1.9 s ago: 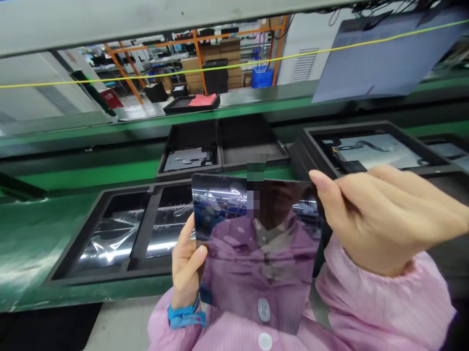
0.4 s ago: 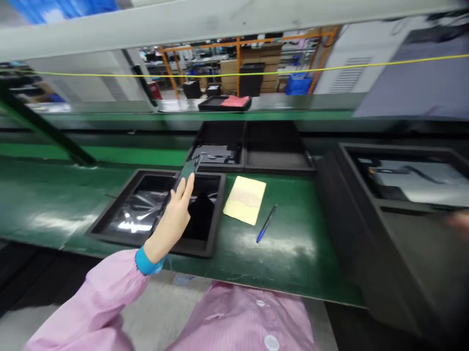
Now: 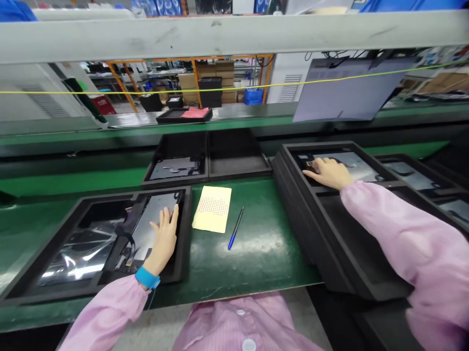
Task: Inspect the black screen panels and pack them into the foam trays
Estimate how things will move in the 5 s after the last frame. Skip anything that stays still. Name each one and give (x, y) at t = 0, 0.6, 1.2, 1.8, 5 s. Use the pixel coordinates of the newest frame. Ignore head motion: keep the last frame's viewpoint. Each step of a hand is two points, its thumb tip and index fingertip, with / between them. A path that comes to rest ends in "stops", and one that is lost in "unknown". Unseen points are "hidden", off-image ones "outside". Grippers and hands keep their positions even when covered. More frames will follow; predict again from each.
black screen panel with silver back: (149, 232) (139, 240) stops
black screen panel with clear film: (343, 167) (377, 136) (288, 191) (249, 224) (227, 256)
left hand: (164, 230)/(175, 207) (184, 222)/(184, 211) (253, 268)/(245, 210) (219, 228)/(207, 194) (202, 228)/(205, 195)
right hand: (306, 172)/(313, 168) (378, 140)/(378, 103) (354, 210)/(365, 184) (313, 176)/(288, 175) (267, 238)/(234, 217)

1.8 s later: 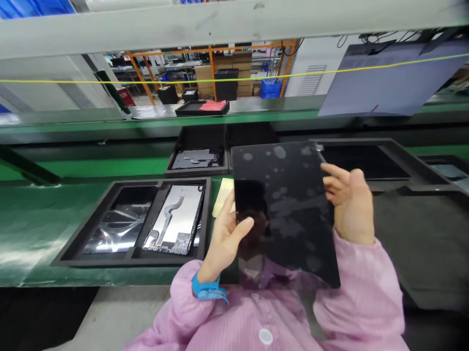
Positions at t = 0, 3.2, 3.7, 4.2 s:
black screen panel with clear film: (284, 214) (269, 241) (265, 215) (276, 214)
left hand: (254, 216)/(238, 183) (237, 215)/(237, 184) (217, 184)/(216, 174) (224, 180)/(226, 175)
right hand: (358, 170)/(323, 169) (314, 227)/(290, 202) (288, 159)/(301, 173) (294, 157)/(307, 170)

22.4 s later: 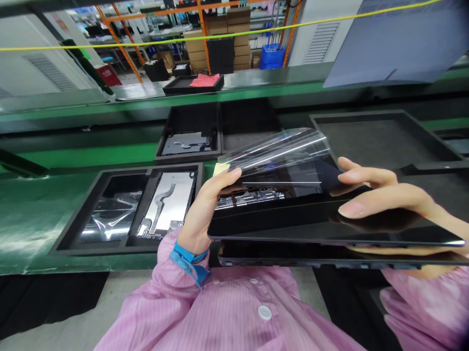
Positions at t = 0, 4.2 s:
black screen panel with clear film: (315, 205) (141, 185)
plain black screen panel: (322, 253) (364, 144)
left hand: (243, 165)/(252, 165) (100, 205)/(97, 191)
right hand: (433, 236)/(354, 206) (347, 148)/(332, 144)

